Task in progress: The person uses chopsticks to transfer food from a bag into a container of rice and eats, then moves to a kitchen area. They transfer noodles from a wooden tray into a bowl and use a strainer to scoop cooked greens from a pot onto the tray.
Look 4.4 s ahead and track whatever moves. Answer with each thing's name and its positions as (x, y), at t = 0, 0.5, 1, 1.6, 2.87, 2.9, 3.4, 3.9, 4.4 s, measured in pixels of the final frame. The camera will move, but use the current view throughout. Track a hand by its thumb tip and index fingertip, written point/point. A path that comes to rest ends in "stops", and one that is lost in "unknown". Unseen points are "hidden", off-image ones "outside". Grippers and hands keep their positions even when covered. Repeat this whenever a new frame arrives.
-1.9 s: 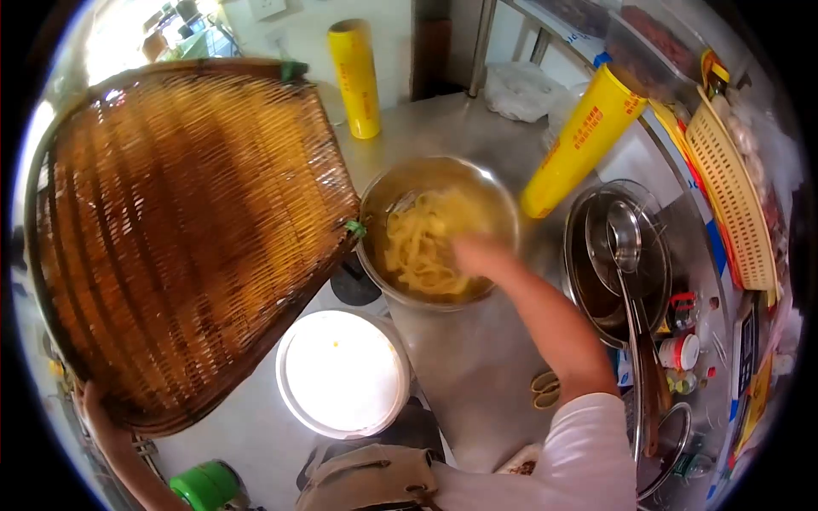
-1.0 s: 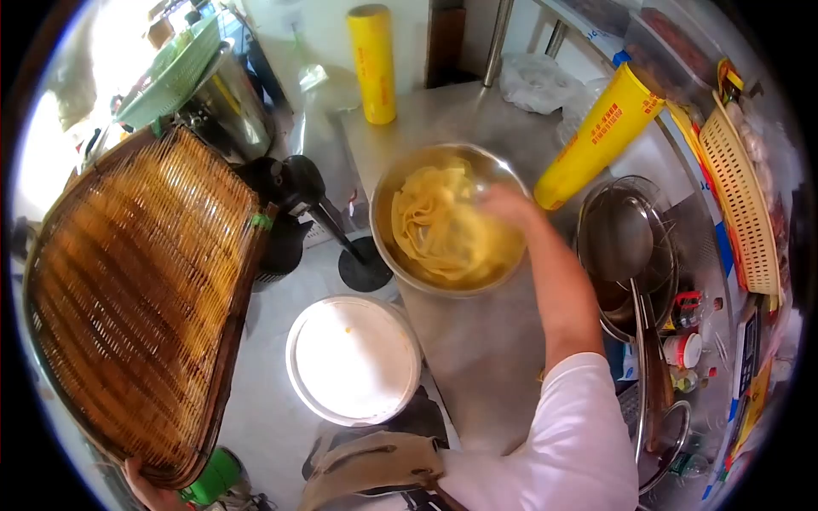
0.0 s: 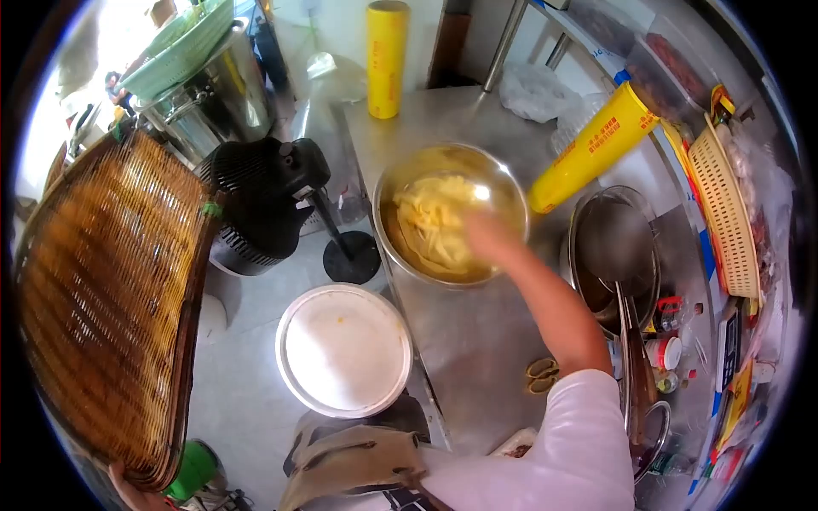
woven bamboo tray: (115, 300) (105, 328) (100, 341) (98, 358) (107, 369) (108, 367) (117, 387) (124, 402) (131, 405)
metal tongs with yellow tips: (458, 220) (449, 228) (449, 224) (505, 209) (473, 201) (475, 201) (496, 264) (370, 320) (131, 399)
left hand: (119, 464)/(120, 458) (133, 486)/(128, 479) (137, 498)/(137, 492) (148, 510)/(141, 501) (148, 494)/(145, 487) (147, 494)/(145, 487) (155, 494)/(153, 484) (154, 462)/(150, 460) (151, 453)/(148, 449)
right hand: (477, 241)/(473, 230) (465, 239)/(464, 231) (465, 236)/(461, 233) (525, 226)/(529, 220) (486, 221)/(485, 214) (489, 222)/(488, 216) (515, 289)/(515, 261) (387, 365)/(396, 338) (145, 418)/(140, 389)

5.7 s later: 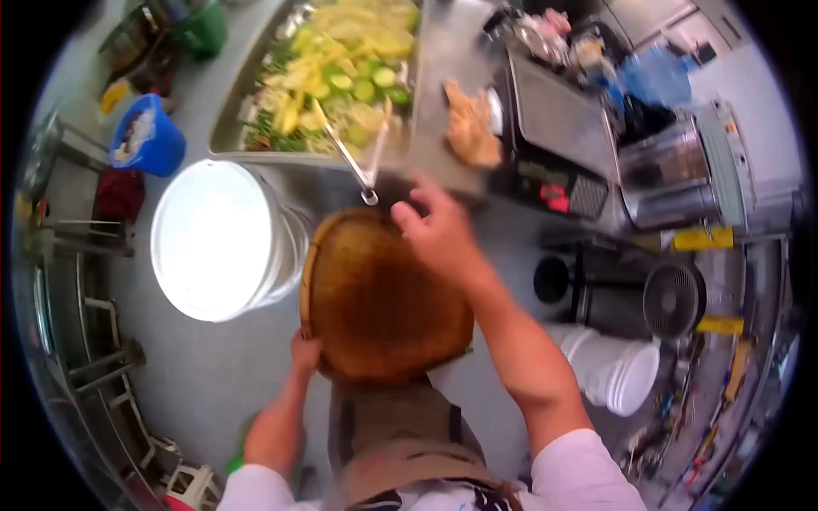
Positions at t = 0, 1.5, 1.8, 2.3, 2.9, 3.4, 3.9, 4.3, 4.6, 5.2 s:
woven bamboo tray: (383, 300) (408, 326) (416, 424) outside outside outside outside outside stops
left hand: (318, 342)/(315, 333) (448, 240)/(435, 244) (467, 345)/(451, 340) (492, 486)/(484, 479) outside outside outside outside outside outside
right hand: (402, 211)/(420, 177) (427, 374)/(422, 362) (438, 470)/(430, 452) outside outside outside outside outside outside outside

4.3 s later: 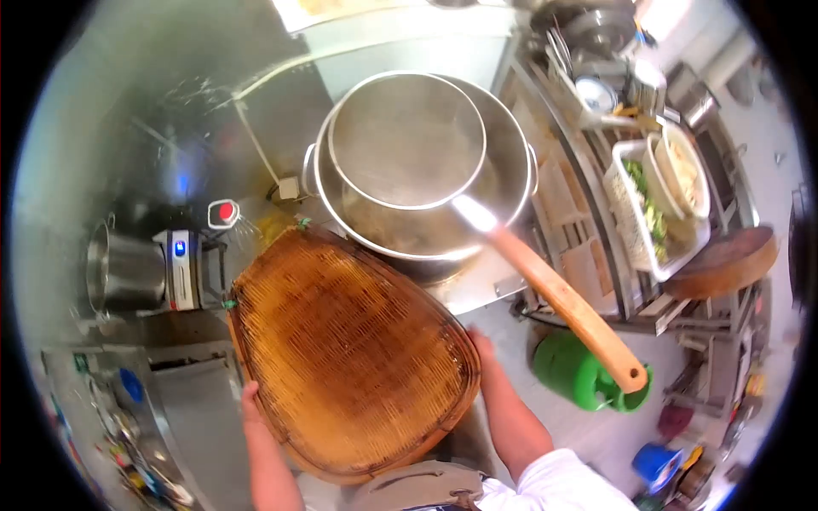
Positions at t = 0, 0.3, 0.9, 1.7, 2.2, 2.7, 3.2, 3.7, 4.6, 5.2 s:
woven bamboo tray: (351, 355) (345, 359) (345, 354) (352, 349) (346, 350) (343, 352) (347, 348) (341, 348) (346, 339) (346, 339)
mesh strainer with wooden handle: (460, 202) (461, 210) (500, 129) (452, 135) (485, 105) (475, 113) (478, 132) (474, 95) (459, 187) (458, 184)
cooked leafy greens: hidden hidden (374, 212) (374, 212) (374, 212) (374, 212) (374, 212) (370, 187) (357, 177) (359, 171)
left hand: (251, 381)/(268, 368) (248, 387)/(267, 375) (258, 390)/(273, 377) (264, 400)/(273, 389) (260, 400)/(273, 391) (258, 402)/(272, 391) (263, 401)/(276, 388) (258, 402)/(272, 388) (260, 400)/(273, 389) (264, 397)/(274, 389)
right hand: (476, 320)/(461, 332) (570, 274)/(511, 253) (556, 250)/(546, 188) (547, 218)/(518, 169) (697, 169)/(625, 110) (603, 205)/(572, 155) (555, 233)/(527, 191) (582, 203)/(553, 148) (550, 205)/(513, 213) (554, 206)/(511, 210)

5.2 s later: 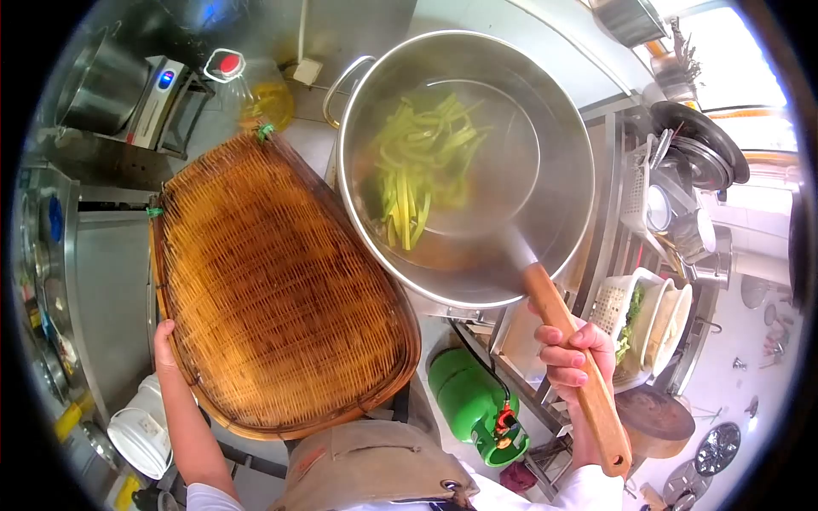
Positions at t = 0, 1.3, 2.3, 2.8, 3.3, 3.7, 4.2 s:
woven bamboo tray: (281, 287) (272, 310) (264, 313) (266, 311) (273, 304) (276, 303) (278, 316)
mesh strainer with wooden handle: (509, 233) (571, 247) (610, 187) (526, 263) (499, 266) (525, 272) (488, 301)
cooked leafy greens: (422, 160) (383, 282) (383, 282) (383, 282) (372, 224) (381, 252) (440, 234)
left hand: (172, 322)/(185, 308) (167, 328)/(183, 314) (165, 328)/(185, 317) (166, 328)/(185, 315) (169, 330)/(182, 318) (171, 335)/(183, 328) (171, 344)/(186, 333)
right hand: (582, 340)/(542, 305) (585, 433)/(613, 362) (603, 377)/(626, 321) (601, 348)/(605, 357) (572, 335)/(565, 342) (583, 327)/(587, 338) (528, 354)/(515, 358)

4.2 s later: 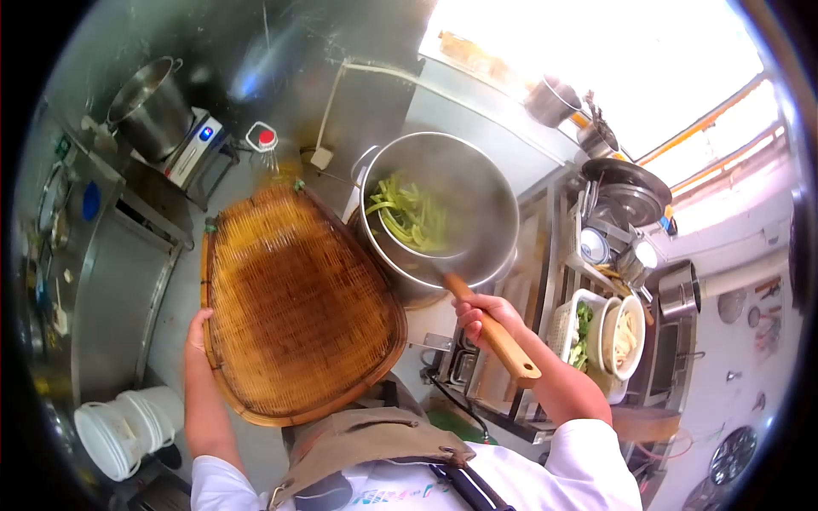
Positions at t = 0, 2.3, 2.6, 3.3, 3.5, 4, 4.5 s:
mesh strainer with wooden handle: (437, 262) (463, 297) (463, 297) (464, 297) (461, 297) stops
cooked leafy greens: (409, 213) (468, 215) (469, 215) (466, 211) (465, 211) (460, 209) (453, 211)
right hand: (465, 296)/(459, 303) (468, 390)/(458, 377) stops

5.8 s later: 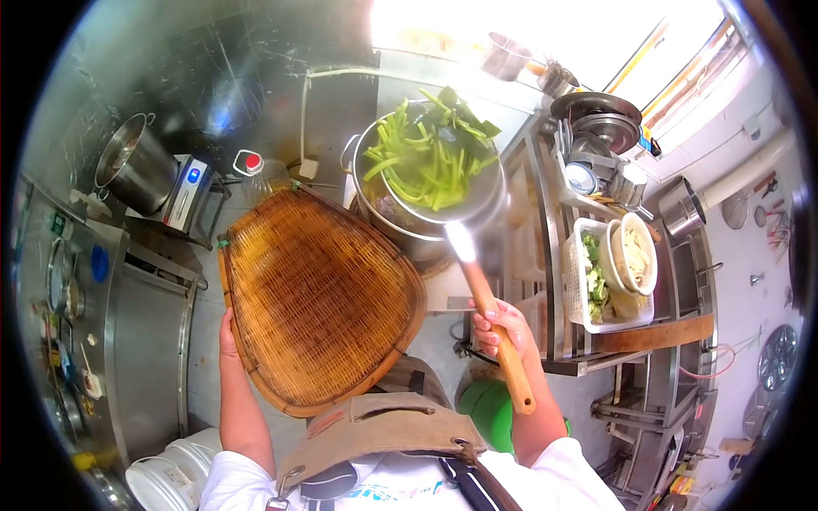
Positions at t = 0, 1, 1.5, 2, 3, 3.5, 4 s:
woven bamboo tray: (321, 301) (315, 298) (314, 297) (317, 298) (319, 299) (319, 298) (299, 304)
mesh strainer with wooden handle: (455, 226) (442, 227) (440, 226) (444, 226) (446, 227) (445, 227) (401, 288)
cooked leafy greens: (429, 151) (413, 154) (410, 156) (415, 154) (416, 152) (415, 152) (323, 228)
right hand: (489, 312)/(475, 303) (487, 310)/(471, 300) (485, 310)/(470, 300) (487, 311)/(469, 300) (486, 311)/(470, 300) (487, 310)/(470, 298) (495, 367)/(472, 354)

